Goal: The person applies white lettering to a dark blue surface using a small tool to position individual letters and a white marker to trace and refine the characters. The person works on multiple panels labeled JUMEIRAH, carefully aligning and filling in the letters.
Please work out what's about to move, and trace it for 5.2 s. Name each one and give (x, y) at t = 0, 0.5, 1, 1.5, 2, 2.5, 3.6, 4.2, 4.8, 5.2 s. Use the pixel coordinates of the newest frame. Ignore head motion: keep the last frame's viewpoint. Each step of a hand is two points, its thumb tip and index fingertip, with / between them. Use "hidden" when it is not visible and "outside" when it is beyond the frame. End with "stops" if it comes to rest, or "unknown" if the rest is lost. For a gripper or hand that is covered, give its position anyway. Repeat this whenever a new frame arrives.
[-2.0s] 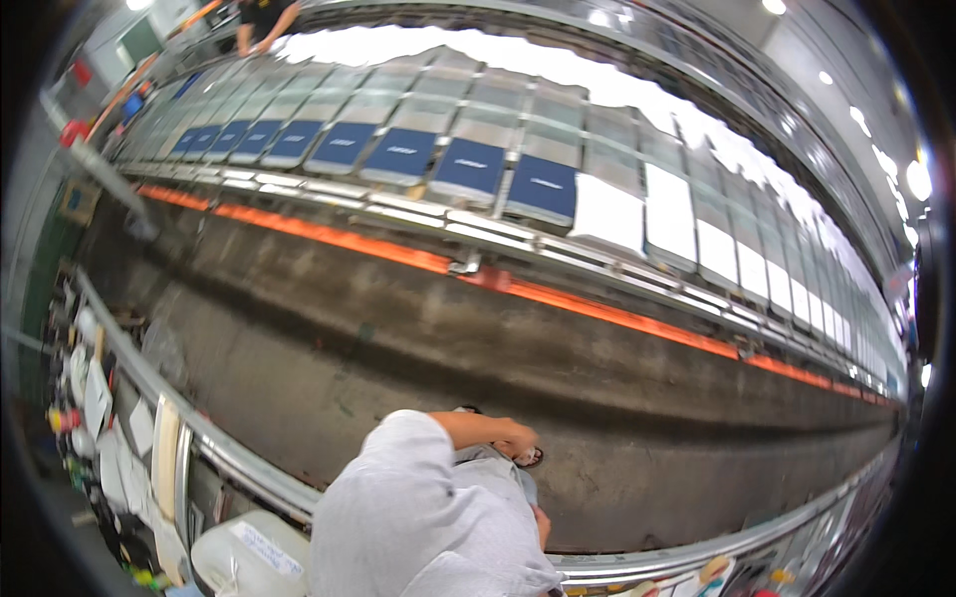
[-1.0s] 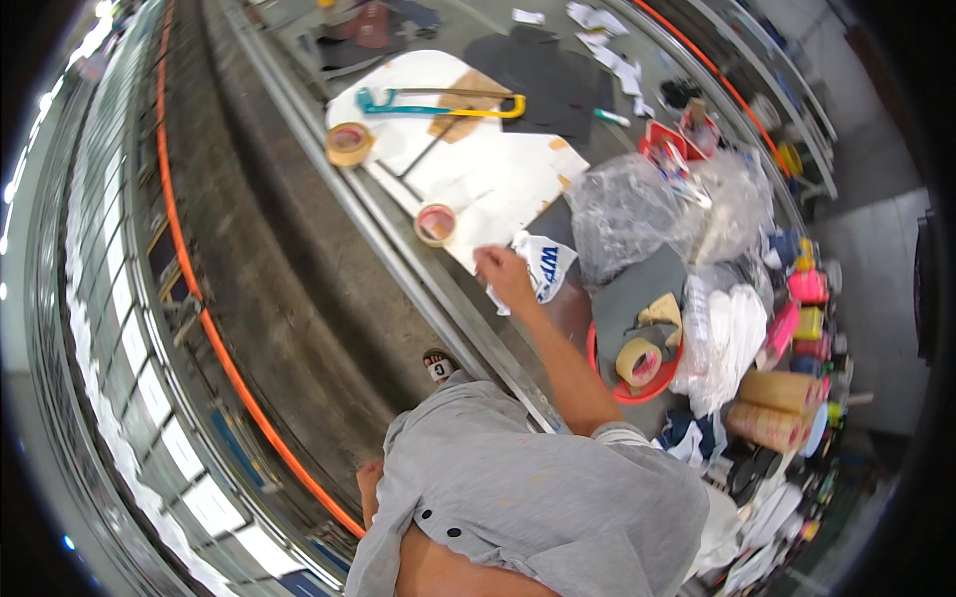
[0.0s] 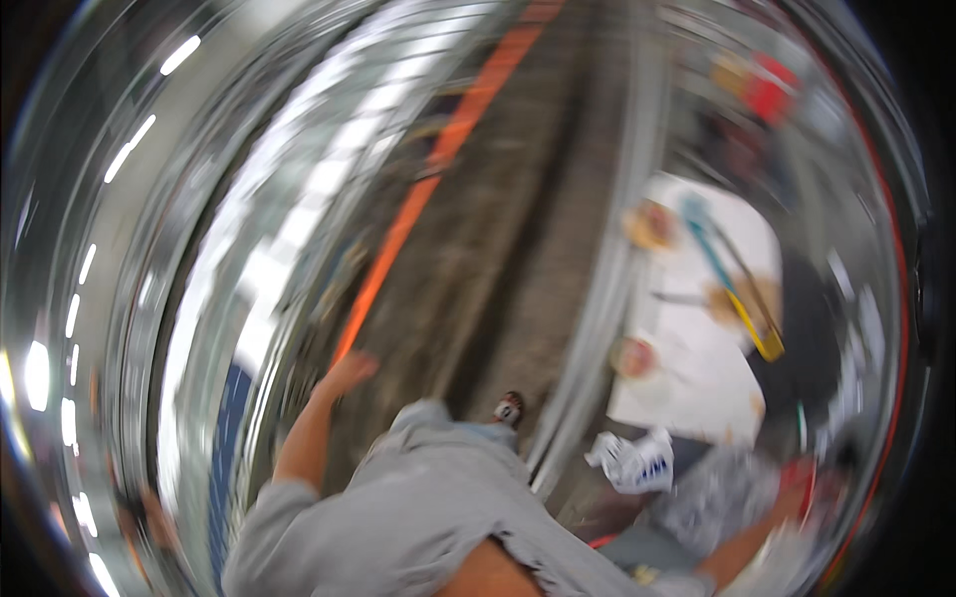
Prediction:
silver and black marker pen: (695, 427) (562, 342) (325, 473) (289, 541) (257, 558) (257, 560) (255, 556) (261, 559) (261, 540) (235, 525)
left hand: (377, 369)/(374, 364) (419, 500)/(422, 503) (337, 500)/(342, 491) (294, 550)/(296, 546) (263, 571)/(267, 573) (258, 573)/(263, 574) (257, 569)/(262, 570) (261, 571)/(264, 571) (260, 553)/(265, 554) (248, 548)/(255, 551)
right hand: (808, 429)/(808, 431) (570, 353)/(567, 353) (336, 484)/(337, 482) (289, 549)/(293, 541) (259, 566)/(261, 567) (259, 569)/(263, 570) (257, 565)/(260, 566) (257, 564)/(258, 565) (259, 547)/(263, 550) (236, 532)/(241, 533)

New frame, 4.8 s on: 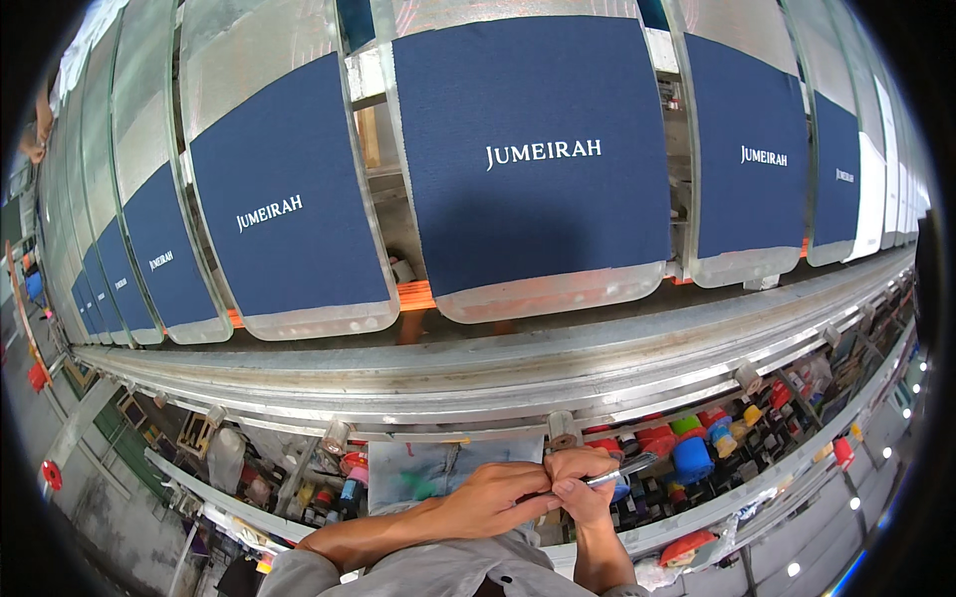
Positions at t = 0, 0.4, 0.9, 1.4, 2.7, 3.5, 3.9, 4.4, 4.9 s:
silver and black marker pen: (602, 478) (656, 493) (670, 190) (649, 189) stops
small black marker cap: hidden (579, 508) (312, 422) stops
left hand: (554, 506)/(551, 495) (573, 522)/(567, 515) (322, 429)/(328, 420) stops
right hand: (556, 483)/(556, 488) (613, 501)/(620, 495) (621, 171)/(628, 154) (596, 167)/(614, 174) stops

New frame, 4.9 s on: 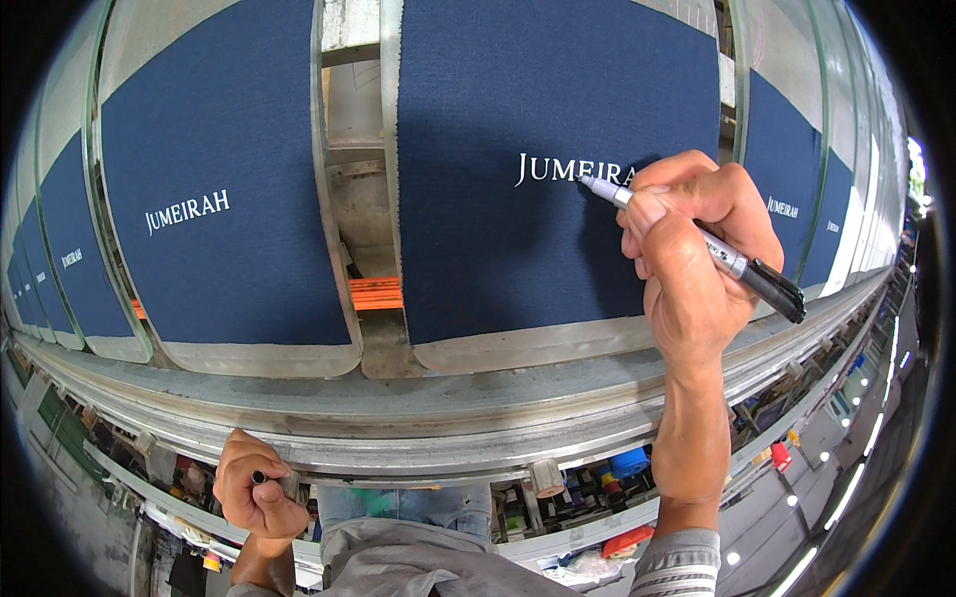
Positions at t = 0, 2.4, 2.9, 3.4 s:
silver and black marker pen: (701, 243) (700, 241) (700, 241) (741, 237)
right hand: (652, 201)/(664, 217) (656, 200)/(667, 212) (656, 202)/(664, 213) (753, 229)/(743, 230)

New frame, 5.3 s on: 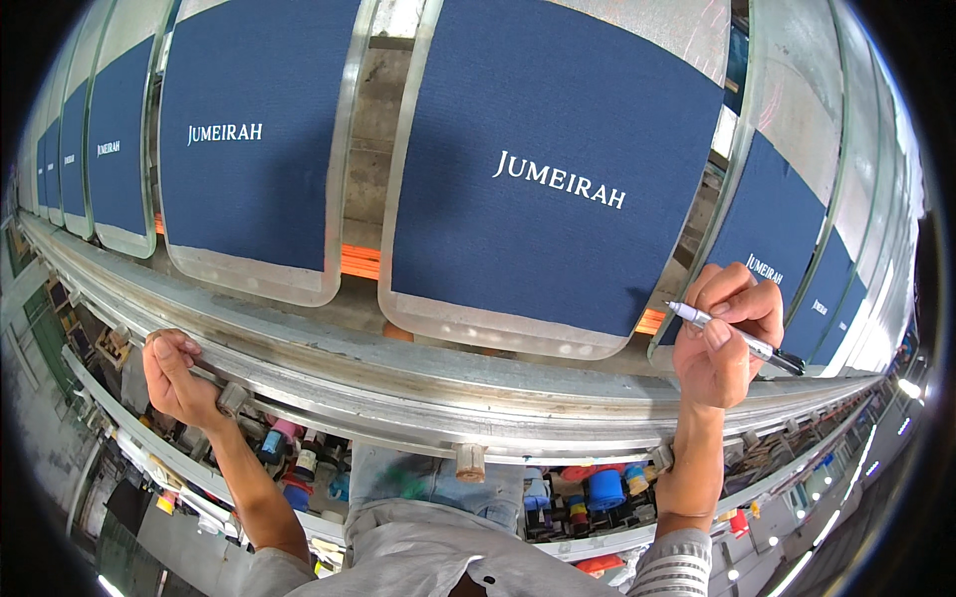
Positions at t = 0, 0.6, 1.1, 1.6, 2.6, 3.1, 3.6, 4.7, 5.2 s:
silver and black marker pen: (735, 336) (684, 190) (671, 201) (668, 198) (665, 201) (666, 202) hidden (665, 206) (665, 205)
right hand: (717, 329)/(728, 312) (646, 181)/(660, 168) (621, 184)/(626, 185) (619, 180)/(627, 184) stops

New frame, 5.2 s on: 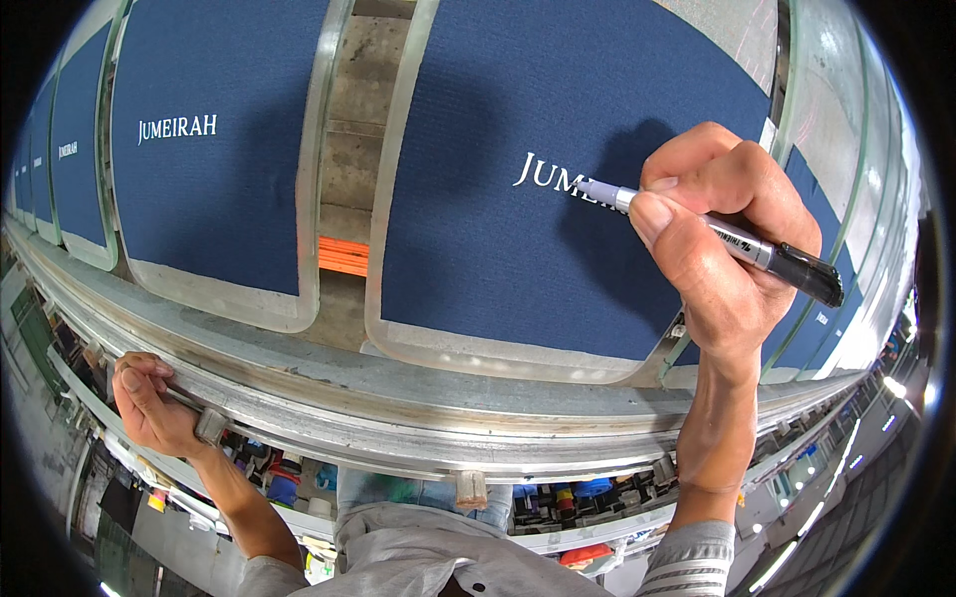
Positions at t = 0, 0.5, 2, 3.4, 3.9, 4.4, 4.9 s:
silver and black marker pen: (714, 233) (716, 234) (893, 339) (697, 304) stops
left hand: (124, 375)/(152, 368) (124, 375)/(152, 369) (126, 347)/(150, 343) (127, 364)/(155, 365) stops
right hand: (649, 209)/(674, 212) (650, 212)/(676, 211) (906, 367)/(898, 342) (651, 247)/(678, 265) stops

